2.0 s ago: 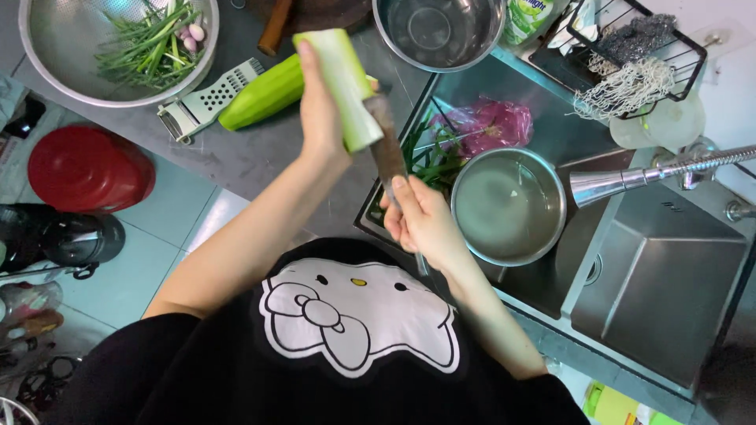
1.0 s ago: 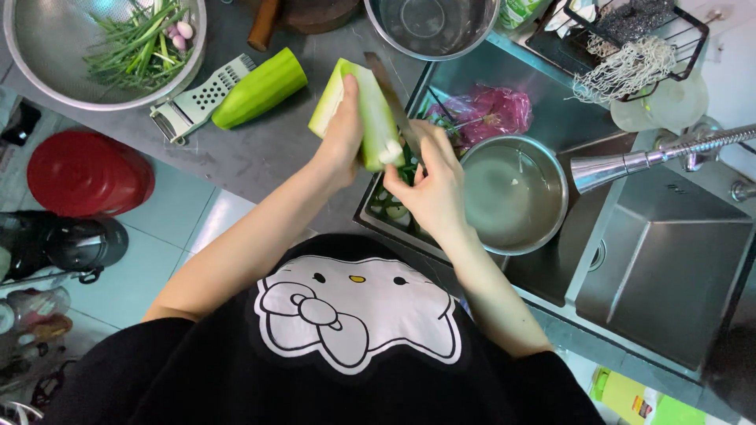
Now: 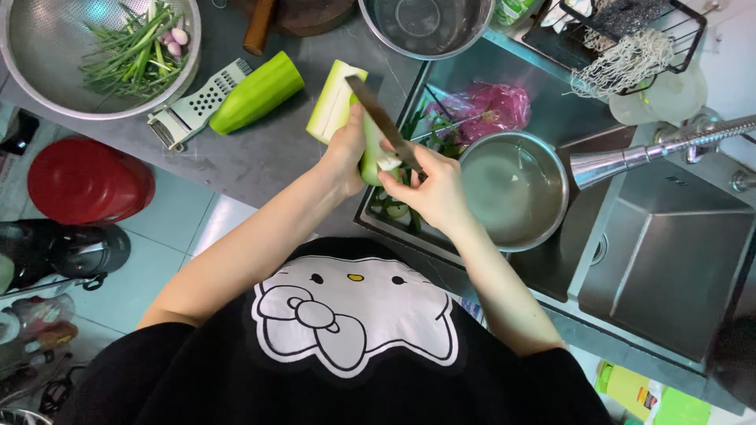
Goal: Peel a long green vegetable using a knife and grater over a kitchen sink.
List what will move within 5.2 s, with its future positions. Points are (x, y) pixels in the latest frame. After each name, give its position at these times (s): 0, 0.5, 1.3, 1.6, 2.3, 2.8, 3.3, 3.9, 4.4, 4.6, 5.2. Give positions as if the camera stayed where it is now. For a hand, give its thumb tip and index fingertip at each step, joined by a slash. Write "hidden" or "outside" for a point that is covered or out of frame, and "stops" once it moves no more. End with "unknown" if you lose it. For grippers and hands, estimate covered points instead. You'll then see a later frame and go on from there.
square-tipped kitchen knife: (392, 135) (377, 123) (409, 105) (465, 106) (453, 145) (479, 74) (384, 180) (389, 175) (394, 172) (399, 157) (422, 165)
peeled gourd half, split lengthwise: (372, 144) (371, 145) (395, 160) (397, 168) (384, 128) (391, 167) (370, 93) (373, 98) (379, 104) (382, 105) (360, 86)
left hand: (354, 105)/(383, 126) (356, 112)/(371, 130) (387, 125)/(402, 142) (387, 131)/(413, 171) (333, 117)/(394, 95) (364, 112)/(420, 148) (312, 74)/(387, 74) (319, 77)/(391, 82) (323, 80)/(393, 85) (329, 79)/(401, 92) (300, 57)/(377, 61)
right hand: (382, 179)/(384, 144) (378, 166)/(386, 135) (413, 127)/(424, 112) (436, 139)/(434, 128) (425, 169)/(422, 169) (476, 97)/(452, 91) (387, 203)/(406, 152) (395, 197)/(408, 153) (402, 189)/(398, 153) (414, 178)/(401, 173) (427, 188)/(404, 187)

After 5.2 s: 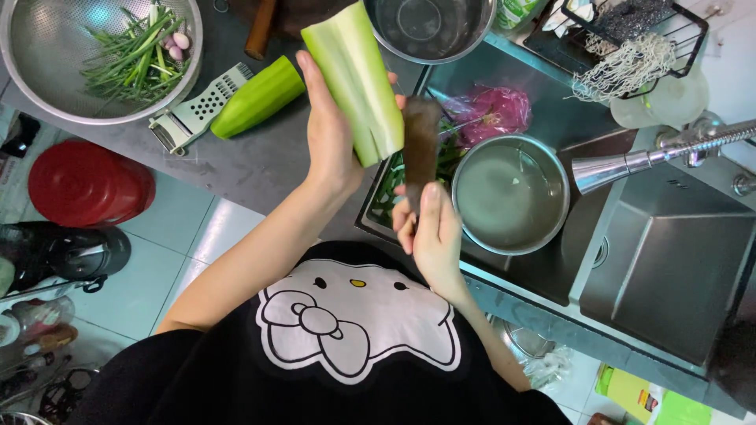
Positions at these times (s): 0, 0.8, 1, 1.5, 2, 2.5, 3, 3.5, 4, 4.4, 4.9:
square-tipped kitchen knife: (419, 165) (418, 138) (428, 138) (394, 138) (410, 148) (391, 140) (430, 127) (463, 115) (394, 141) (396, 154) (409, 169)
peeled gourd half, split lengthwise: (357, 85) (345, 84) (335, 83) (360, 95) (376, 101) (380, 130) (393, 163) (360, 150) (205, 70) (152, 73) (125, 65)
peeled gourd half, split lengthwise: (314, 120) (314, 120) (314, 120) (314, 120) (314, 120) (314, 120) (314, 120) (314, 120) (314, 120) (314, 120) (306, 94)
left hand: (296, 56)/(374, 60) (297, 64)/(375, 61) (297, 59)/(381, 58) (330, 61)/(385, 74) (366, 82)/(381, 69) (365, 85)/(388, 108) (382, 114)/(418, 150) (345, 103)/(397, 130) (228, 64)/(211, 49) (176, 70)/(160, 37) (358, 126)/(340, 66)
right hand: (425, 188)/(402, 187) (416, 172)/(407, 191) (424, 169)/(411, 186) (402, 161)/(389, 181) (386, 167)/(384, 169) (379, 180)/(389, 146) (408, 156)/(417, 137) (451, 133)/(437, 137) (390, 160)/(379, 154) (391, 174)/(382, 169) (408, 191)/(402, 197)

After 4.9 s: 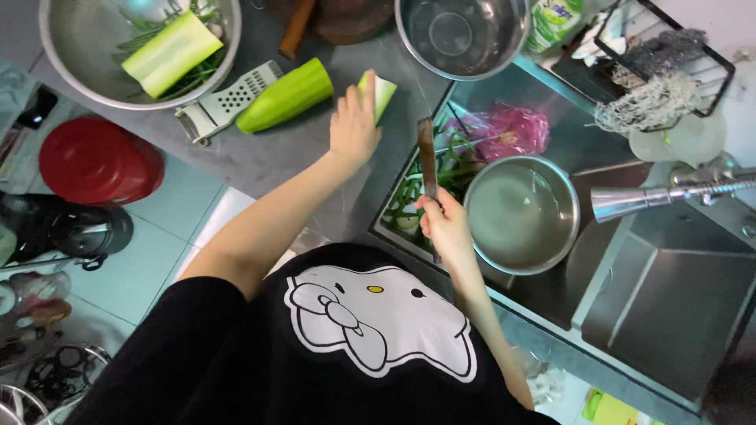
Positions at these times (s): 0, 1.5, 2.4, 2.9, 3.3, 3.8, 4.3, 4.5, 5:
square-tipped kitchen knife: (429, 177) (385, 177) (382, 158) (371, 122) (419, 124) (413, 124) (419, 126) (413, 129) (397, 129)
peeled gourd half, split lengthwise: (373, 99) (378, 106) (391, 119) (373, 84) (358, 78) (361, 82) (369, 84) (373, 89) (383, 94)
left hand: (381, 130)/(371, 69) (302, 57)/(384, 60) (313, 75)/(392, 96) (295, 22)/(371, 56) (260, 20)/(343, 29) (269, 26)/(351, 30) (281, 29)/(362, 36) (292, 45)/(374, 57) (306, 40)/(391, 65)
right hand: (427, 200)/(419, 204) (394, 213)/(414, 159) (393, 183)/(398, 151) (396, 185)/(396, 184) (425, 175)/(408, 179) (416, 169)/(402, 186) (417, 171)/(403, 188) (405, 172)/(397, 192) (394, 176)/(389, 194)

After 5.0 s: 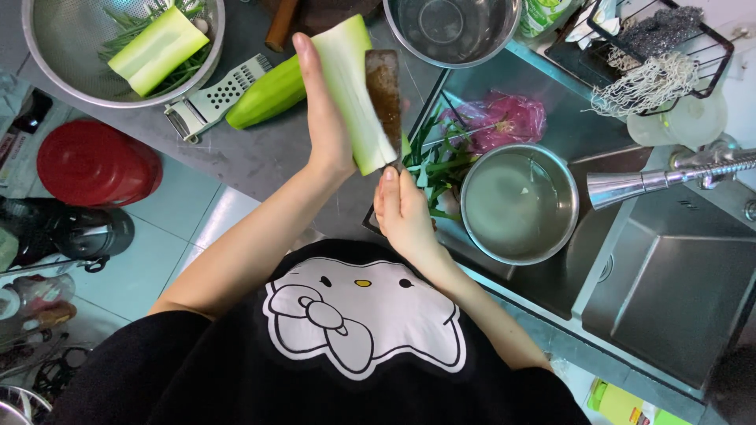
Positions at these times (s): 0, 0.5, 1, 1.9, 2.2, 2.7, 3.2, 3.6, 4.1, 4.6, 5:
square-tipped kitchen knife: (389, 128) (387, 129) (438, 123) (395, 165) (371, 160) (372, 153) (370, 139) (382, 149) (410, 134) (410, 130) (397, 131)
peeled gourd half, split lengthwise: (359, 94) (367, 104) (388, 95) (345, 89) (359, 88) (369, 94) (364, 87) (349, 84) (348, 80) (360, 90) (370, 96)
left hand: (290, 40)/(379, 63) (311, 30)/(383, 68) (295, 74)/(385, 55) (284, 64)/(373, 78) (291, 66)/(385, 85) (306, 65)/(393, 91) (304, 69)/(391, 88) (284, 52)/(374, 69) (293, 61)/(330, 36) (308, 73)/(353, 52) (315, 52)/(398, 77)
right hand: (387, 175)/(383, 193) (389, 173)/(386, 197) (446, 140)/(428, 136) (422, 201)/(407, 221) (384, 201)/(404, 151) (389, 195)/(415, 153) (387, 181)/(408, 140) (387, 204)/(395, 198) (416, 178)/(399, 189) (400, 172)/(397, 182) (388, 180)/(383, 196)

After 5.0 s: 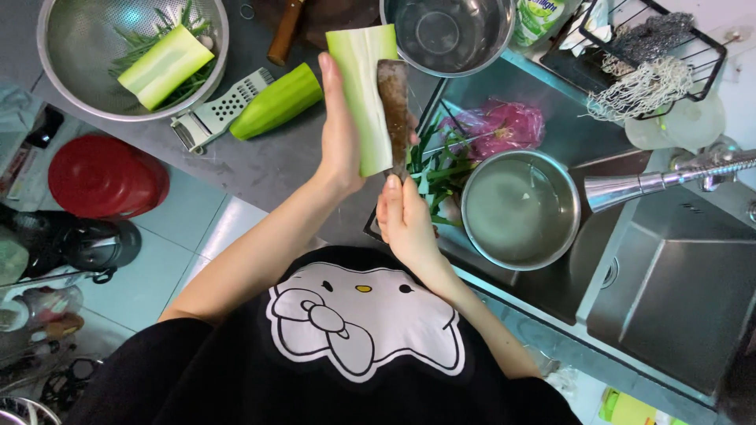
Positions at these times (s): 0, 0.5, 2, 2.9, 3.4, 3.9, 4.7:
square-tipped kitchen knife: (397, 136) (463, 120) (439, 126) (459, 157) (437, 163) (440, 167) (418, 154)
peeled gourd half, split lengthwise: (366, 100) (383, 118) (431, 201) (177, 56) (185, 88) stops
tapered green gourd piece: (278, 102) (278, 102) (278, 102) (278, 102) (296, 101) (339, 128) (363, 145)
left hand: (314, 60)/(396, 83) (340, 66)/(393, 104) (421, 163)/(431, 204) (192, 60)/(163, 27) (319, 122)/(304, 70) (353, 155)/(323, 100) (367, 172)/(349, 120)
right hand: (388, 184)/(384, 199) (409, 174)/(440, 154) (422, 186)/(439, 151) (444, 184)/(448, 175) (439, 187)/(428, 178) (441, 195)/(429, 186) (427, 187)/(415, 183)

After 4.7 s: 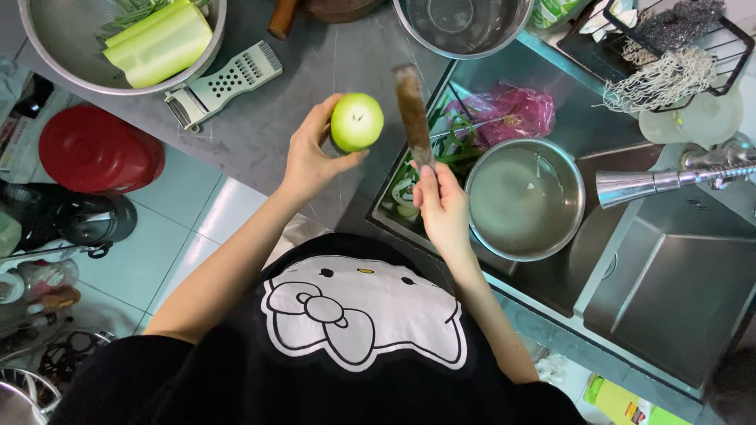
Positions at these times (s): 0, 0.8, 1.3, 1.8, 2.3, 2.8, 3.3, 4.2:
square-tipped kitchen knife: (417, 136) (383, 126) (380, 127) (377, 133) (373, 141) (368, 166) (380, 130) (370, 128)
tapered green gourd piece: (356, 123) (366, 125) (363, 126) (363, 134) (360, 137) (374, 127) (367, 120) (356, 117)
left hand: (363, 153)/(344, 97) (370, 157)/(351, 96) (306, 90)/(310, 59) (370, 43)/(373, 32) (353, 53)/(359, 47) (336, 106)/(338, 80) (287, 97)/(291, 64) (345, 60)/(362, 48)
right hand: (425, 171)/(413, 166) (404, 157)/(414, 159) (399, 161)/(413, 165) (404, 171)/(420, 174) (400, 174)/(416, 172) (404, 189)/(409, 181) (401, 160)/(419, 170) (388, 154)/(408, 159)

